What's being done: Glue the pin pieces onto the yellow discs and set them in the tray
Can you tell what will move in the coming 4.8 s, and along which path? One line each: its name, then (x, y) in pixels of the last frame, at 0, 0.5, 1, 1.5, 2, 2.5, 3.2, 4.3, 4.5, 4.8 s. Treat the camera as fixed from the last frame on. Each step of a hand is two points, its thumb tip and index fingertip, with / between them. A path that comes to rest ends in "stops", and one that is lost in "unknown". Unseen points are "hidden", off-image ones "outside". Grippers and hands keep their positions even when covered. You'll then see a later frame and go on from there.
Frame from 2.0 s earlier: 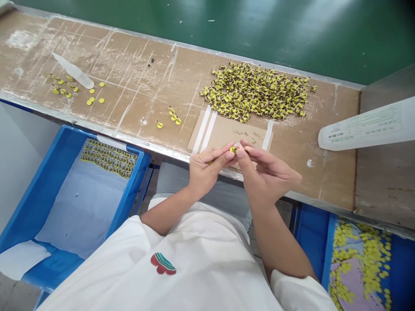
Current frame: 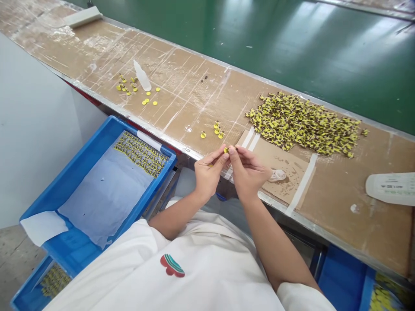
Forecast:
yellow disc with pin attached: (226, 150) (225, 147) (217, 141) stops
yellow disc: hidden (205, 164) (190, 158) (197, 160) (233, 167) (256, 179) (258, 166) (255, 145) stops
yellow and brown pin piece: hidden hidden hidden hidden hidden hidden (323, 152) (308, 167) (307, 167) (311, 169)
left hand: (229, 155)/(225, 146) (220, 154)/(217, 145) (184, 143)/(197, 138) (190, 144)/(204, 140) (226, 159)/(237, 155) (259, 181)/(261, 175) (259, 170)/(256, 160) (256, 148)/(253, 141) stops
right hand: (231, 152)/(235, 147) (230, 146)/(234, 142) (216, 143)/(217, 141) (213, 158)/(217, 150) (235, 167)/(239, 164) (263, 180)/(266, 177) (325, 154)/(329, 149) (311, 168)/(314, 166) (312, 168)/(315, 166) (319, 172)/(322, 171)

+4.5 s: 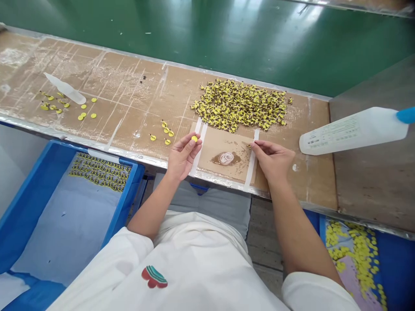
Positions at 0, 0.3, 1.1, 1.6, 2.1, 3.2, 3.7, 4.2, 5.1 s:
yellow disc: (195, 138) (196, 138) (196, 139) (196, 139) (196, 140) (221, 163) (224, 165) stops
yellow and brown pin piece: (250, 144) (248, 147) (232, 156) (231, 156) (238, 155) (240, 162) (238, 164) (231, 165) (226, 167)
left hand: (195, 141)/(194, 134) (197, 141)/(195, 134) (196, 142)/(196, 135) (196, 141)/(195, 134) (195, 143)/(195, 136) (222, 166)/(221, 157) stops
right hand: (252, 144)/(256, 142) (253, 148)/(257, 146) (235, 157)/(238, 155) (234, 158)/(236, 154) (241, 154)/(246, 152) (245, 161)/(251, 157) (244, 163)/(249, 159) (236, 167)/(244, 162) (229, 170)/(238, 163)

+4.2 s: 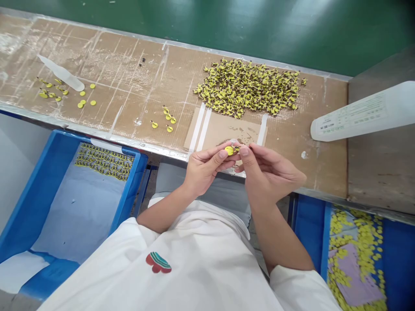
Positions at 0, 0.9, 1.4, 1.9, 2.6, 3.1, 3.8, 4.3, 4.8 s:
yellow disc: (229, 150) (228, 151) (225, 151) (226, 151) (224, 148) (227, 149) (230, 154) (226, 163) (228, 169)
yellow and brown pin piece: (237, 149) (231, 152) (228, 152) (228, 152) (226, 148) (229, 150) (233, 152) (228, 160) (230, 166)
left hand: (228, 151)/(231, 143) (228, 151)/(228, 144) (225, 153)/(225, 145) (226, 152)/(226, 144) (224, 151)/(223, 143) (227, 151)/(229, 143) (231, 159)/(229, 148) (226, 167)/(220, 158) (231, 175)/(222, 165)
right hand: (242, 150)/(250, 145) (235, 154)/(244, 147) (232, 155)/(240, 148) (231, 155)/(239, 148) (231, 149)/(237, 144) (234, 147)/(243, 143) (236, 146)/(245, 139) (230, 156)/(238, 149) (229, 162)/(234, 153)

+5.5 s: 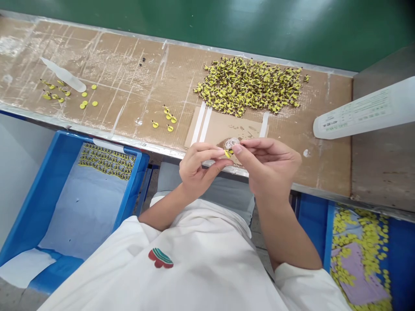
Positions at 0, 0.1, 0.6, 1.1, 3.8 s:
yellow and brown pin piece: (231, 152) (230, 151) (230, 151) (222, 154) hidden
left hand: (230, 168)/(222, 153) (229, 165)/(224, 152) (226, 160)/(226, 145) (218, 159)/(222, 150) (136, 189)/(136, 186)
right hand: (234, 147)/(242, 144) (234, 146)/(242, 144) (233, 147)/(240, 142) (223, 147)/(229, 143) (170, 134)/(178, 126)

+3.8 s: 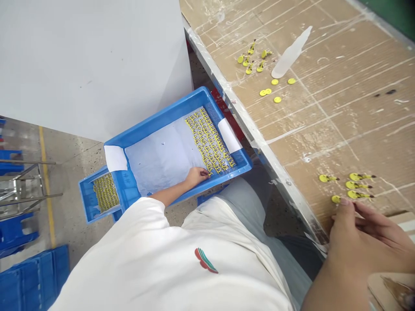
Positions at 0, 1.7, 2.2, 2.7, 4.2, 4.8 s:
left hand: (209, 178)/(209, 175) (210, 167)/(208, 172) (213, 171)/(206, 172) (209, 168)/(206, 171) stops

